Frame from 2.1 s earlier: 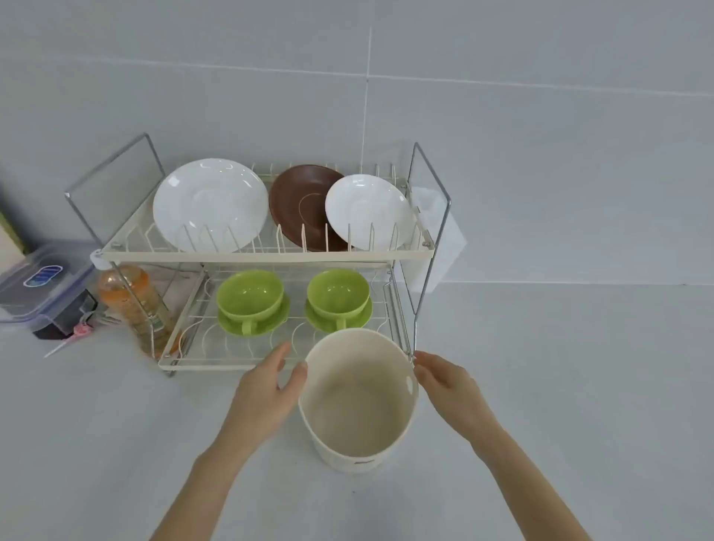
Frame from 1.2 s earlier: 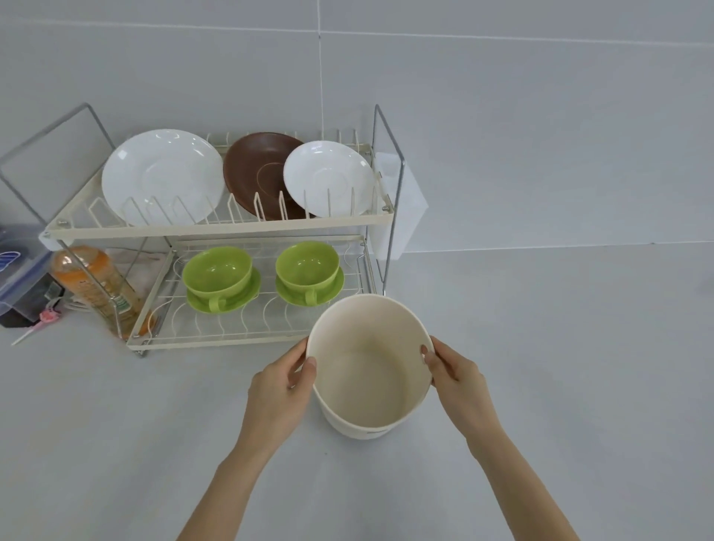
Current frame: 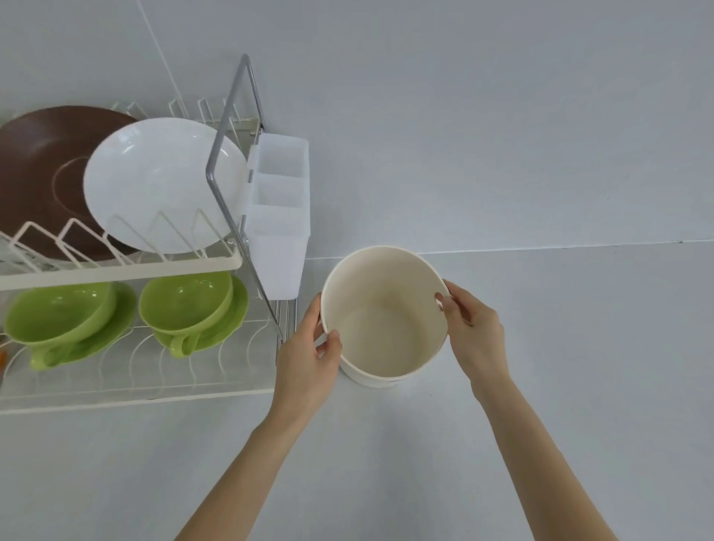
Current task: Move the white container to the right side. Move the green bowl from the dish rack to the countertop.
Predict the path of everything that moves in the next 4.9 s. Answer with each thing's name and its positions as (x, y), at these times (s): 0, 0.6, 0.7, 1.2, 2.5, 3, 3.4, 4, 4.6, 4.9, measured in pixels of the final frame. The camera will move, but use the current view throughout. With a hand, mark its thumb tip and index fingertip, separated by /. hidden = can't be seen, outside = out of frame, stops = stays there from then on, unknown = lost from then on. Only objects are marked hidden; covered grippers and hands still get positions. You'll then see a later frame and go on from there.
green cup with handle: (185, 303) (185, 303) (185, 303) (185, 303) (167, 309) (141, 415) (181, 479) (201, 466) (182, 477) (182, 477)
green saucer: (203, 329) (203, 329) (203, 329) (203, 329) (193, 345) (173, 466) (199, 530) (215, 514) (208, 498) (208, 498)
left hand: (331, 329)/(331, 287) (329, 339)/(320, 295) (324, 354)/(319, 311) (166, 439)/(159, 381) (144, 322)/(147, 326) (106, 448)/(122, 418) (145, 510)/(157, 470) (169, 497)/(167, 456) (10, 418)/(19, 376) outside
right hand: (443, 293)/(427, 277) (427, 313)/(441, 280) (423, 325)/(439, 286) (267, 419)/(290, 371) (206, 314)/(209, 328) (199, 432)/(176, 434) (230, 492)/(215, 483) (240, 478)/(253, 451) (123, 395)/(156, 359) (90, 331)/(124, 340)

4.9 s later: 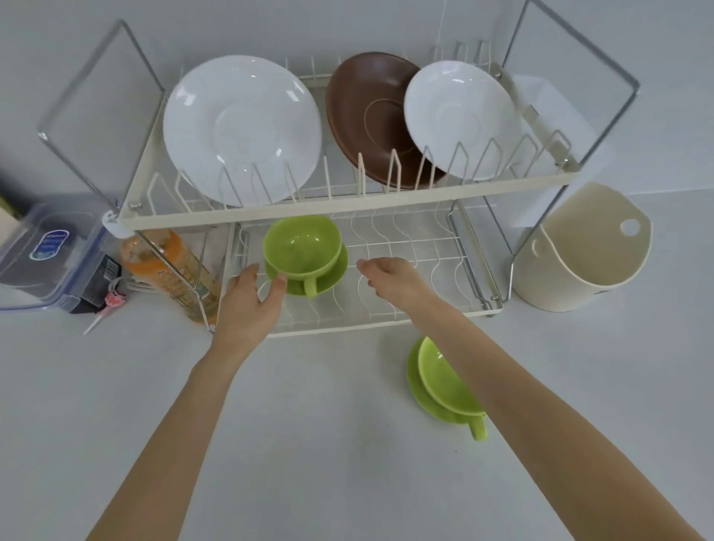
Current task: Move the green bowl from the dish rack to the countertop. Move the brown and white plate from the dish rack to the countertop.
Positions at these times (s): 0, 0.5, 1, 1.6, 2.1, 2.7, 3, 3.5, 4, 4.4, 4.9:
green cup with handle: (302, 247) (302, 250) (318, 287) (339, 381) stops
green saucer: (309, 280) (308, 282) (320, 336) (341, 433) (342, 433) (372, 408) stops
brown plate: (378, 119) (378, 119) (378, 119) (378, 119) (378, 119) (378, 119) (378, 119) (378, 119) (378, 119) (372, 114) (365, 35)
small white plate: (461, 120) (461, 120) (461, 120) (461, 120) (461, 120) (461, 120) (461, 120) (461, 120) (461, 120) (459, 119) outside
left hand: (282, 272)/(256, 262) (276, 261)/(283, 270) (284, 309)/(280, 294) (309, 406)/(301, 382) (314, 407)/(307, 386) (310, 379)/(293, 343) (320, 270)/(316, 230) (361, 71)/(339, 24) (348, 101)/(331, 90) (320, 93)/(330, 80) (273, 31)/(280, 6)
right hand: (357, 260)/(361, 272) (333, 250)/(339, 270) (356, 299)/(362, 309) (381, 391)/(385, 397) (378, 393)/(375, 399) (386, 383)/(390, 331) (455, 309)/(445, 235) (503, 86)/(478, 25) (455, 93)/(447, 56) (469, 44)/(447, 46) outside

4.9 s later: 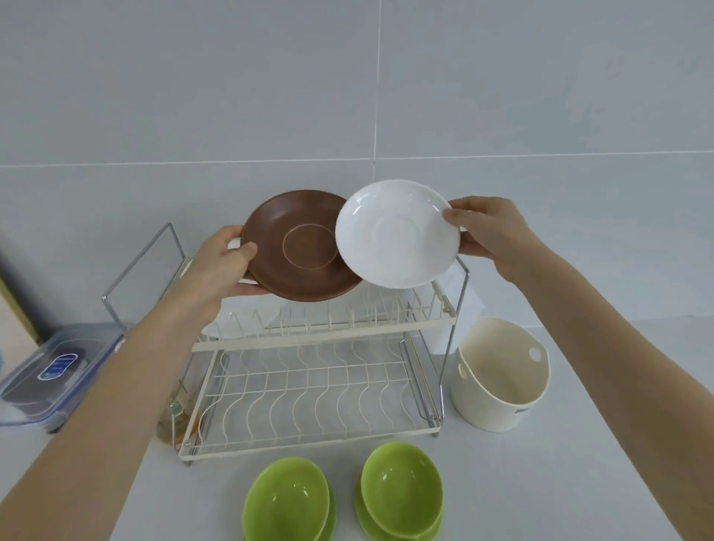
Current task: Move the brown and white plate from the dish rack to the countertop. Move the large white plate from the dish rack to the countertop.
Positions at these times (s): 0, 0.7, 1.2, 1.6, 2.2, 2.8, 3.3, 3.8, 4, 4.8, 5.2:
brown plate: (303, 245) (386, 526) outside outside outside outside stops
small white plate: (397, 233) (529, 505) outside outside outside outside stops
large white plate: (240, 312) (240, 312) (240, 312) (240, 312) (240, 312) (240, 312) (240, 312) (240, 312) (240, 312) (234, 259) (249, 289)
left hand: (252, 244)/(259, 230) (326, 536)/(328, 497) outside outside outside outside (304, 461)/(292, 415) (217, 309)/(210, 273) (207, 278)/(200, 258) (179, 249)/(182, 231) (177, 288)/(186, 257)
right hand: (447, 215)/(437, 210) (589, 501)/(574, 490) outside outside outside outside/(513, 499) (410, 432)/(403, 379) (316, 295)/(312, 263) (288, 280)/(291, 258) (302, 257)/(285, 243) (337, 284)/(313, 262)

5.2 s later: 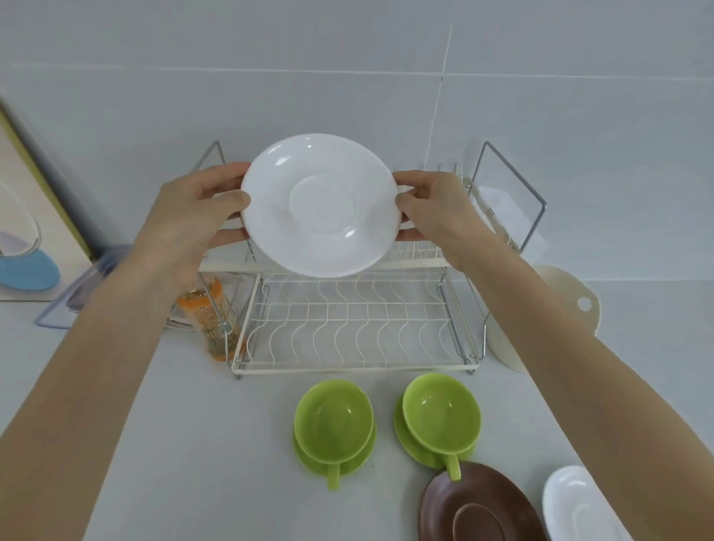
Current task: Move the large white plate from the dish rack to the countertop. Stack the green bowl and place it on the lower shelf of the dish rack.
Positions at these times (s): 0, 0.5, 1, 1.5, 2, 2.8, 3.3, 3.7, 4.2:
green cup with handle: (442, 414) (442, 414) (442, 414) (442, 414) (442, 414) (442, 413) (459, 412) (559, 416) (607, 413)
green cup with handle: (334, 422) (334, 422) (334, 422) (334, 422) (334, 422) (334, 421) (354, 417) (446, 411) (528, 418)
large white plate: (320, 205) (350, 428) outside outside outside stops
left hand: (245, 200)/(256, 164) (279, 416)/(292, 385) outside/(298, 523) outside (284, 537)/(285, 503) (343, 470)/(356, 478) (355, 457)/(367, 487) (446, 453)/(461, 484) (523, 455)/(544, 483)
right hand: (407, 209)/(380, 184) (426, 415)/(405, 384) (426, 533)/(401, 517) outside (434, 509)/(414, 502) (449, 464)/(432, 472) (479, 448)/(485, 472) (583, 458)/(596, 484) (634, 450)/(648, 473)

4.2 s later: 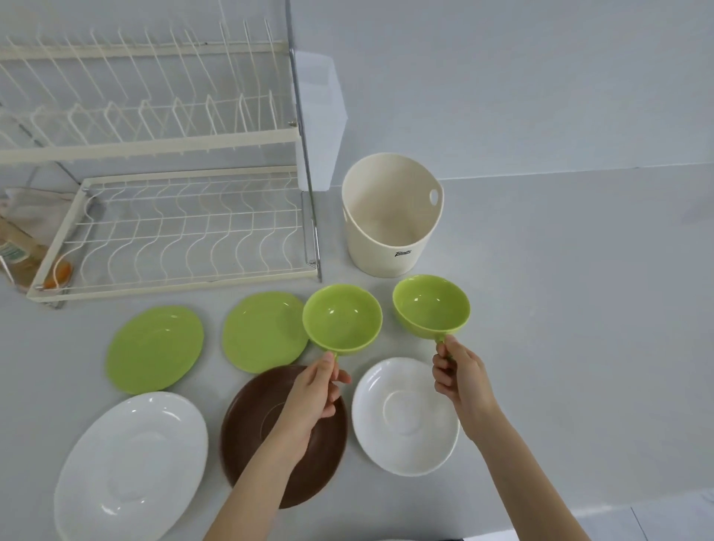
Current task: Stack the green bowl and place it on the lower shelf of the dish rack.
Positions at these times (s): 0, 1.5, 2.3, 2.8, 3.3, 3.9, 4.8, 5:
green cup with handle: (431, 306) (364, 298) (352, 311) (352, 310) (322, 302) (176, 278) (117, 208) (120, 206)
green cup with handle: (343, 318) (340, 329) (350, 343) (350, 344) (321, 343) (179, 320) (124, 239) (129, 236)
left hand: (331, 353)/(339, 376) (361, 355)/(371, 369) (329, 349)/(337, 353) (328, 319)/(323, 313) (292, 321)/(292, 305) (137, 295)/(150, 282) (82, 212)/(96, 209) (85, 205)/(102, 210)
right hand: (443, 337)/(444, 356) (385, 336)/(377, 359) (390, 338)/(382, 351) (389, 300)/(373, 301) (366, 286)/(347, 286) (218, 261)/(208, 258) (158, 192)/(149, 203) (161, 188)/(153, 207)

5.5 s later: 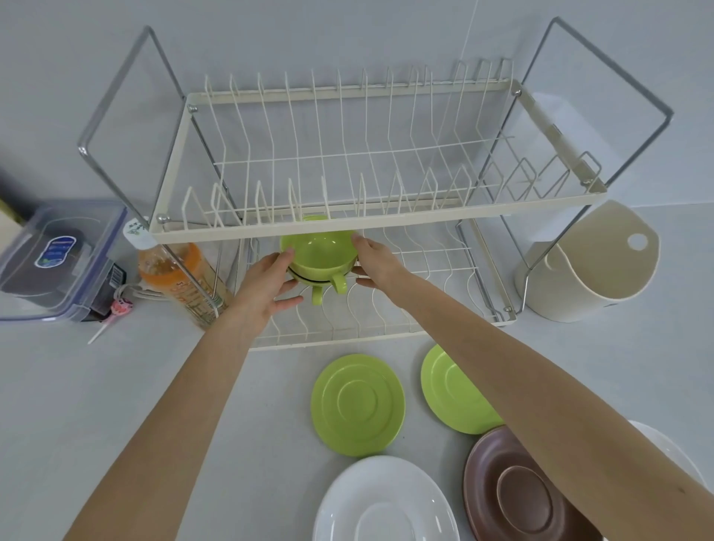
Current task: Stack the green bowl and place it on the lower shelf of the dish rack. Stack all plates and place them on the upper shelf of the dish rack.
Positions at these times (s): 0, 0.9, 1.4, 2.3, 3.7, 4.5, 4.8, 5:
brown plate: (524, 494) (524, 494) (524, 494) (527, 501) (443, 519) (507, 498) stops
small white plate: (669, 453) (669, 453) (669, 453) (669, 453) (669, 453) (669, 453) (657, 494) (652, 494)
large white plate: (385, 513) (385, 513) (385, 513) (393, 538) outside outside outside outside
left hand: (290, 248)/(292, 253) (316, 318)/(306, 300) (333, 455)/(329, 433) (338, 495)/(339, 486) (387, 501)/(388, 494) (457, 494)/(451, 480) stops
right hand: (354, 233)/(345, 243) (387, 289)/(382, 279) (488, 399)/(477, 375) (530, 438)/(513, 422) (467, 453)/(457, 433) (594, 442)/(573, 412) (606, 432)/(588, 424) (607, 422)/(582, 418)

